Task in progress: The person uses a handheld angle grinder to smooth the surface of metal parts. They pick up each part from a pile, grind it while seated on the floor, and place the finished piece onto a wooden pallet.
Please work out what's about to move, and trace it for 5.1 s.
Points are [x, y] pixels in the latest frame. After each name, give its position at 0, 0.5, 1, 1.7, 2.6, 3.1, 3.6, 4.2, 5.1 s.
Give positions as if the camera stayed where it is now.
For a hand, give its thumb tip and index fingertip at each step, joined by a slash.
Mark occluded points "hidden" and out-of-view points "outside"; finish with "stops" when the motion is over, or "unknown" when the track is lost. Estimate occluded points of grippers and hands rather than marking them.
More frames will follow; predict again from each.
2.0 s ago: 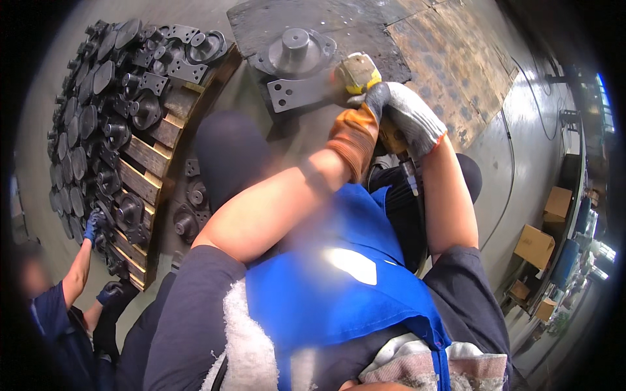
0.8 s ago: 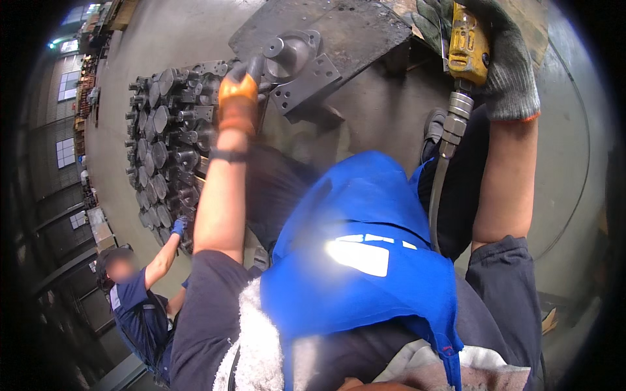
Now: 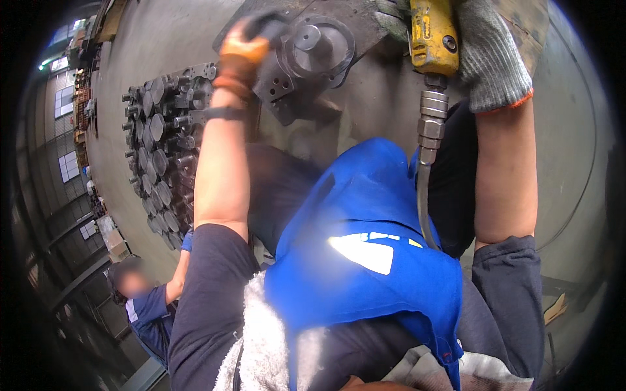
yellow pneumatic angle grinder: [433, 20] [447, 17] [444, 17] [439, 11] [412, 16] [344, 38] [338, 31] [413, 9] [451, 12]
steel part with oval flange, shaft and drilled plate: [307, 55] [302, 56] [299, 46] [296, 48] [291, 41] stops
left hand: [276, 25]/[272, 11] [267, 88]/[276, 91] [238, 53]/[248, 54] [233, 43]/[232, 48] [324, 38]/[304, 43] [392, 73]/[394, 38] [378, 55]/[381, 37] [396, 112]/[381, 102] [335, 81]/[317, 91]
right hand: outside outside outside outside [396, 2]/[386, 7] [337, 39]/[330, 49] [316, 38]/[312, 46] outside outside

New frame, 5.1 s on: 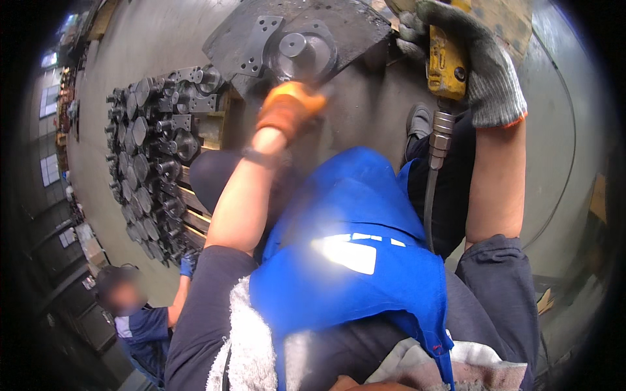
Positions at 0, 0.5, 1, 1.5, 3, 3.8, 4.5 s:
yellow pneumatic angle grinder: [447, 37] [455, 47] [450, 27] [421, 47] [334, 71] [341, 73] [326, 77]
steel part with oval flange, shaft and drilled plate: [290, 53] [286, 48] [250, 50] [278, 53] stops
left hand: [329, 92]/[310, 101] [289, 34]/[270, 41] [232, 33]/[239, 38] [274, 70]/[264, 49] [345, 110]/[338, 81] [367, 94]/[360, 70] [348, 107]/[340, 88]
right hand: [442, 18]/[426, 12] [456, 28]/[434, 21] [451, 19]/[426, 16] [425, 29]/[397, 28] [329, 97]/[323, 92] [333, 104]/[327, 98] [316, 112]/[314, 102]

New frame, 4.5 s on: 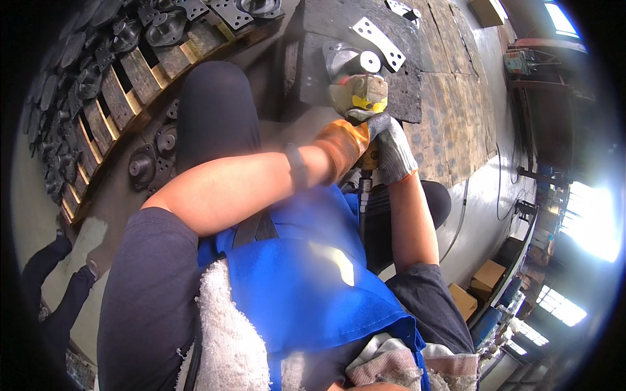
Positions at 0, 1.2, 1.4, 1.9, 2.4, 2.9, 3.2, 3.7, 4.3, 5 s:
yellow pneumatic angle grinder: [366, 109] [384, 112] [401, 112] [387, 115] [404, 109] [379, 115] [409, 118] [439, 154] [419, 148] [395, 126]
steel part with oval flange, shaft and drilled plate: [356, 59] [356, 59] [356, 59] [356, 59] [356, 59] [356, 59] [356, 59] [358, 62] [381, 72] [381, 72]
left hand: [346, 138]/[354, 121] [372, 150]/[378, 136] [391, 151]/[394, 141] [376, 147]/[389, 123] [395, 142]/[407, 127] [381, 143]/[377, 126] [422, 156]/[415, 135] [364, 69]/[360, 49] [396, 124]/[385, 139] [374, 152]/[376, 145]
right hand: [350, 128]/[347, 117] [366, 128]/[363, 118] [385, 124]/[381, 113] [372, 131]/[368, 120] [398, 115]/[389, 106] [362, 134]/[359, 123] [403, 124]/[392, 116] [437, 152]/[426, 147] [414, 143]/[405, 140] [379, 141]/[375, 133]

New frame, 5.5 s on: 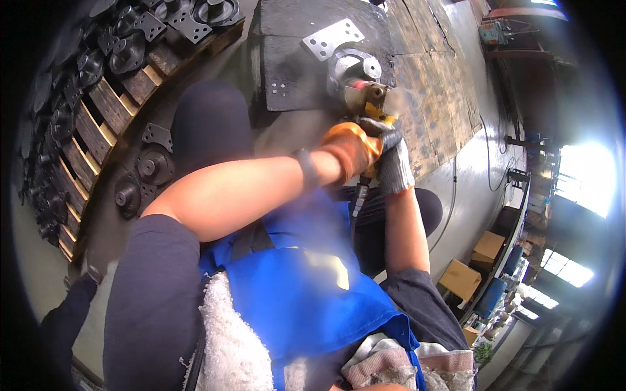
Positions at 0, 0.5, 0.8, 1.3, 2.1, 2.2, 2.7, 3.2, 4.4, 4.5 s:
yellow pneumatic angle grinder: [377, 117] [393, 117] [394, 101] [378, 88] [457, 115] [466, 128] [448, 151] [457, 157] [443, 137] [444, 137]
steel part with oval flange, shaft and drilled plate: [347, 61] [347, 61] [347, 61] [347, 61] [347, 61] [347, 61] [347, 61] [345, 62] [291, 19] [304, 20]
left hand: [370, 160]/[380, 139] [400, 177]/[400, 146] [387, 177]/[392, 147] [379, 167]/[382, 152] [450, 152]/[452, 146] [424, 157]/[415, 151] [348, 95]/[332, 100] [364, 72]/[349, 45] outside outside
right hand: [368, 131]/[357, 122] [383, 126]/[375, 117] [384, 131]/[386, 113] [375, 106]/[388, 96] [449, 125]/[444, 112] [463, 135]/[452, 119] [461, 146]/[450, 136] [467, 152]/[457, 141] [453, 131]/[440, 121] [454, 131]/[441, 122]

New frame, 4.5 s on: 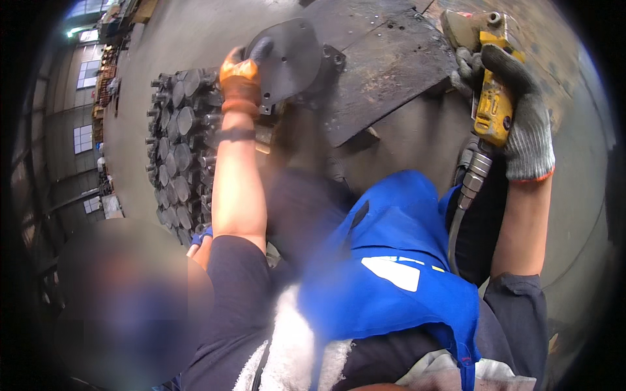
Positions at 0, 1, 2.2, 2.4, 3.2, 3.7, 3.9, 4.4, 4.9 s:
yellow pneumatic angle grinder: [494, 76] [542, 119] [527, 109] [522, 111] [519, 106] [519, 101] [518, 100] [516, 106] [528, 102]
steel part with oval flange, shaft and drilled plate: [293, 65] [299, 90] [309, 131] [305, 123] [338, 61] [345, 58] [359, 54] [371, 59] [388, 37]
left hand: [271, 46]/[265, 48] [286, 100]/[263, 69] [294, 152]/[300, 146] [295, 153]/[295, 140] [370, 87]/[353, 67] [302, 94]/[315, 106] [329, 79]/[331, 91] [356, 66]/[378, 74] [412, 43]/[434, 43]
right hand: [496, 60]/[480, 55] [555, 127]/[541, 113] [531, 110]/[515, 104] [525, 102]/[508, 104] [520, 97]/[502, 90] [519, 94]/[498, 85] [520, 93]/[495, 83] [512, 93]/[494, 89] [532, 85]/[511, 75]

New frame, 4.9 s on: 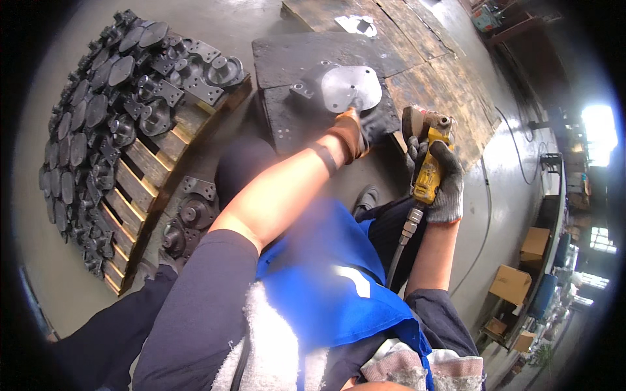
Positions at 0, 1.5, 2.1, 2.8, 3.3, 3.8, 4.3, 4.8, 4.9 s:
yellow pneumatic angle grinder: [431, 154] [385, 80] [373, 91] [417, 125] [415, 97] [424, 133] [410, 94] [393, 115] [407, 129]
steel part with oval flange, shaft and drilled plate: [342, 88] [318, 80] stops
left hand: [358, 99]/[374, 105] [396, 130]/[399, 120] [394, 147]/[394, 142] [417, 181]/[425, 167] [421, 127]/[427, 132] [436, 168]/[437, 159] [422, 137]/[421, 138] [415, 177]/[414, 176] [417, 187]/[417, 186]
right hand: [438, 145]/[424, 138] [378, 83]/[376, 89] [366, 98]/[364, 99] [407, 127]/[404, 130] [410, 95]/[401, 98] [418, 130]/[411, 137] [404, 92]/[398, 93] [379, 125]/[382, 124] [395, 140]/[396, 135]

